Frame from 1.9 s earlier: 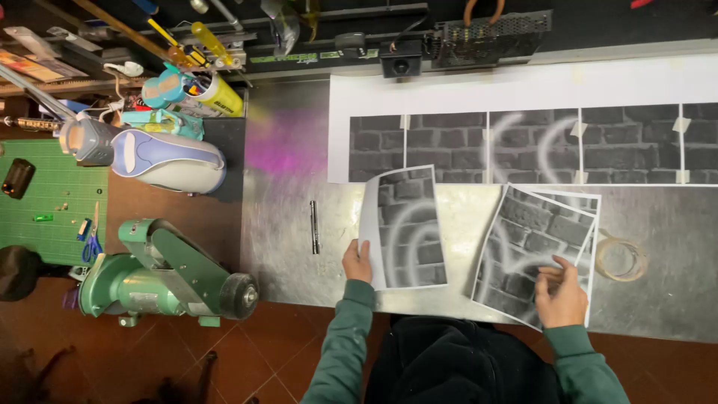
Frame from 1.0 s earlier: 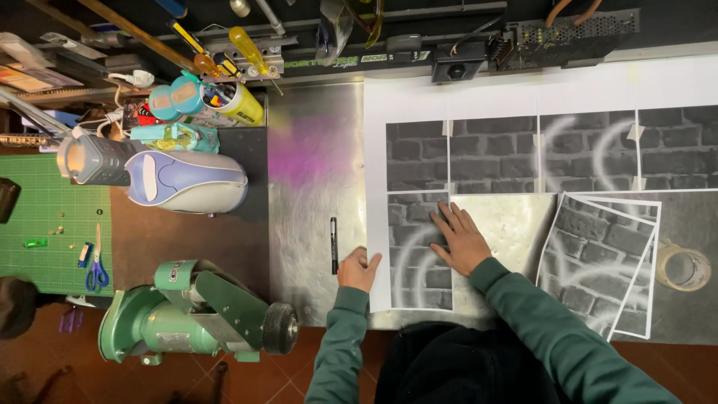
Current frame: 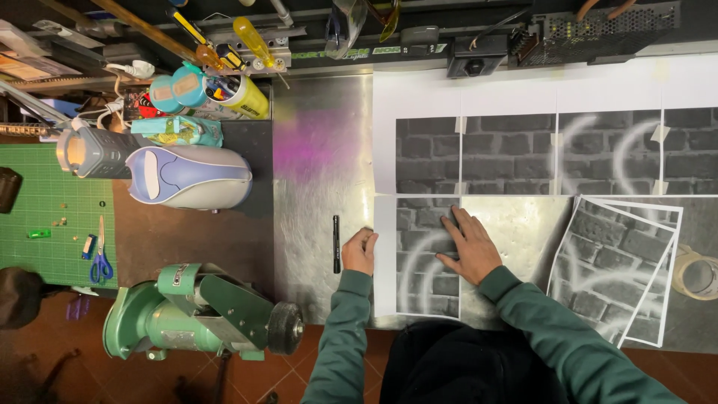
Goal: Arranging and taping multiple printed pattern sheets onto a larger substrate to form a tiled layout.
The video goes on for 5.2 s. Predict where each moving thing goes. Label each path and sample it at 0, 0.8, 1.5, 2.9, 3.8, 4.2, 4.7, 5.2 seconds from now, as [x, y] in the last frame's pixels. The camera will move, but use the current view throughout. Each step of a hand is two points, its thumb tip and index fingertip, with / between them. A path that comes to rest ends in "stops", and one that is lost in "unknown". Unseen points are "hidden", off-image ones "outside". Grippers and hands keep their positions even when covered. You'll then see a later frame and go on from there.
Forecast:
roll of masking tape: [699, 276] [699, 276] [699, 276] [699, 276] [705, 271] outside [612, 298] [526, 316]
left hand: [375, 235]/[373, 234] [373, 227]/[371, 230] [373, 227]/[372, 228] [395, 232]/[402, 207] [444, 260]/[443, 206] [443, 260]/[437, 210] [568, 279]/[575, 267] [557, 322]/[538, 303]
right hand: [438, 255]/[445, 217] [437, 254]/[446, 216] [438, 251]/[446, 212] [439, 246]/[448, 209] [681, 288]/[708, 279] [703, 287]/[714, 286] [645, 317]/[616, 293] [563, 316]/[560, 307]

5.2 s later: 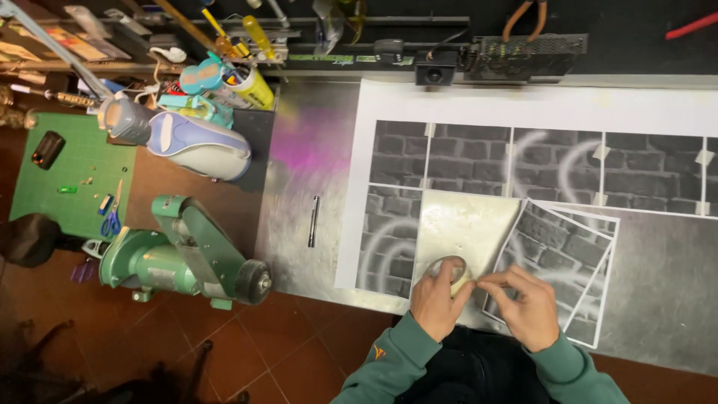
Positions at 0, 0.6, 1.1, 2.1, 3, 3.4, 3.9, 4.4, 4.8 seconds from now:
brick-pattern sheet with V-shaped curve: [550, 264] [550, 264] [550, 264] [550, 269] [627, 298] [671, 295] [619, 294] [472, 254] [465, 247]
stack of brick-pattern sheets: [567, 272] [567, 272] [567, 272] [567, 272] [629, 277] [681, 279] [708, 286] stops
roll of masking tape: [449, 276] [375, 274] [289, 262] [299, 254] stops
small piece of masking tape: hidden [418, 278] [398, 255] [426, 261] [600, 268] [632, 269] [539, 260] [417, 258] [424, 233]
left hand: [476, 286]/[465, 272] [401, 289]/[408, 276] [309, 267]/[300, 244] [427, 272]/[425, 260] [591, 291]/[593, 263] [642, 297]/[627, 268] [566, 276]/[543, 257] [440, 264]/[426, 259] [434, 241]/[425, 236]
right hand: [485, 285]/[484, 279] [425, 283]/[425, 276] [405, 257]/[408, 225] [491, 276]/[502, 262] [656, 332]/[671, 322] outside [632, 320]/[634, 308] [522, 279]/[524, 269] [501, 277]/[506, 267]

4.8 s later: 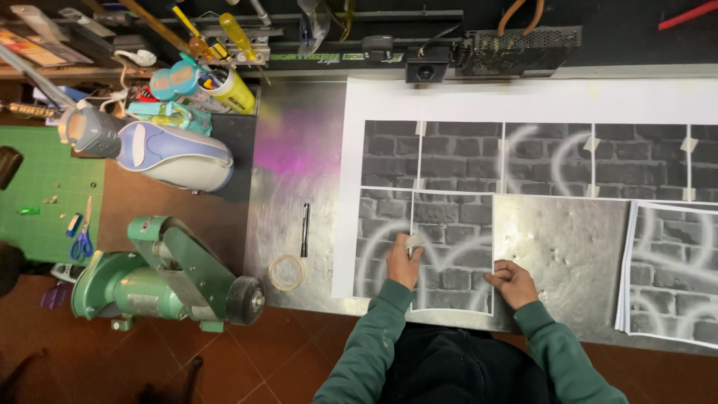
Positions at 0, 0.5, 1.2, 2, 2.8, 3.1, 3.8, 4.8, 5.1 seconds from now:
small piece of masking tape: [412, 241] [416, 237] [407, 238] [408, 239] [409, 239] [409, 239] [408, 239] [328, 256] [327, 258]
left hand: [422, 249]/[412, 244] [425, 244]/[416, 239] [417, 242]/[406, 240] [417, 243]/[405, 242] [419, 244]/[407, 243] [420, 243]/[407, 243] [419, 245]/[407, 243] [344, 258]/[327, 253] [343, 260]/[332, 258]
right hand: [488, 277]/[492, 267] [500, 278]/[506, 269] [496, 279]/[502, 271] [494, 280]/[500, 272] [499, 274]/[508, 268] stops

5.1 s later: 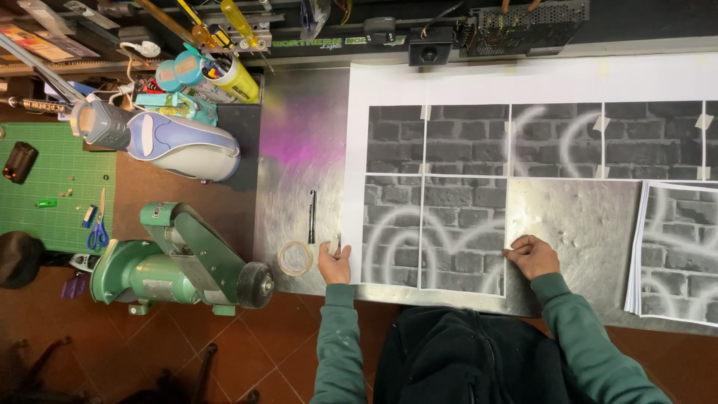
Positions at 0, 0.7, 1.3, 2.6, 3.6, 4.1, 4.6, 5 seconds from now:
small piece of masking tape: [333, 245] [336, 246] [335, 246] [415, 242] [479, 216] [468, 208] [520, 189] [530, 208]
left hand: [349, 246]/[337, 245] [352, 248]/[342, 247] [350, 247]/[341, 248] [406, 251]/[409, 239] [429, 247]/[431, 225] [431, 221]/[428, 188] [433, 227]/[425, 191] [437, 228]/[426, 191]
right hand: [505, 253]/[514, 251] [505, 254]/[514, 252] [506, 254]/[515, 251] [434, 257]/[429, 238] [478, 216]/[476, 213] [469, 212]/[467, 205] [507, 207]/[529, 177] [510, 226]/[546, 202]

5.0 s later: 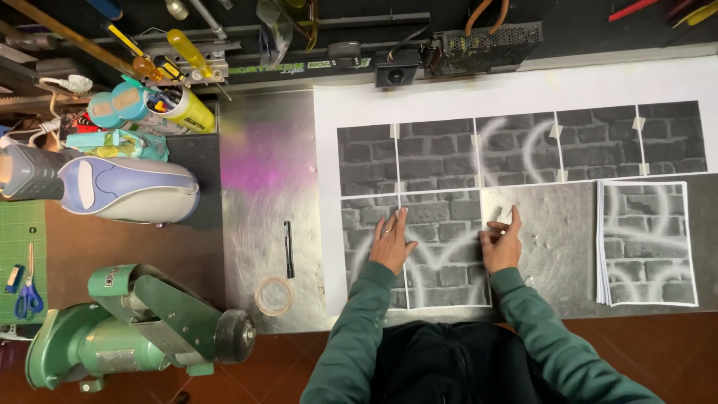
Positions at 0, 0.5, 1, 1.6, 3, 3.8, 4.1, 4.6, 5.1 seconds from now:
small piece of masking tape: [500, 215] [500, 216] [503, 235] [506, 233] [496, 238] [492, 234] [460, 216] [403, 184] [399, 185]
left hand: [415, 243]/[402, 208] [415, 244]/[403, 209] [414, 243]/[401, 207] [415, 243]/[400, 207] [420, 267]/[403, 208] [421, 269]/[402, 207] [421, 268]/[404, 206] [422, 265]/[404, 207] [413, 258]/[390, 210]
right hand: [483, 234]/[515, 208] [486, 240]/[514, 210] [483, 260]/[515, 229] [484, 258]/[516, 228] [480, 266]/[513, 231] [478, 267]/[505, 229] [462, 238]/[469, 216] [407, 205]/[404, 170] [411, 207]/[410, 178]

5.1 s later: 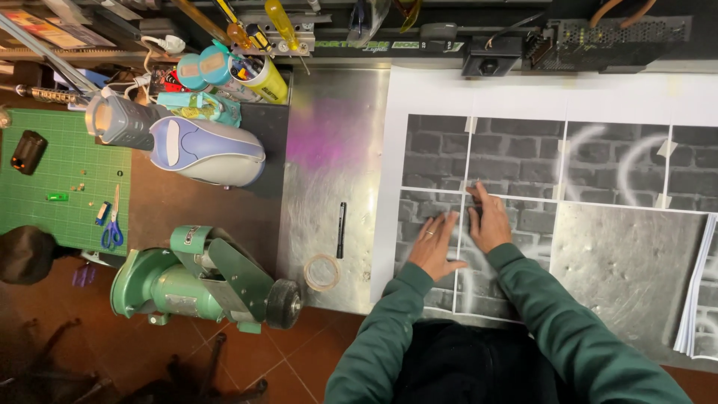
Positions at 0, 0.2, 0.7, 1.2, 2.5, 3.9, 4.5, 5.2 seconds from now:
left hand: [467, 265]/[450, 212] [398, 231]/[365, 208] [380, 222]/[344, 205] [379, 220]/[343, 205] [465, 247]/[452, 206] [367, 268]/[333, 247] [439, 303]/[422, 267] [447, 303]/[429, 260]
right hand: [473, 211]/[478, 182] [474, 209]/[478, 182] [471, 210]/[478, 182] [462, 213]/[476, 182] [463, 213]/[478, 182] [457, 217]/[473, 184] [456, 216]/[471, 183] [455, 223]/[473, 188]

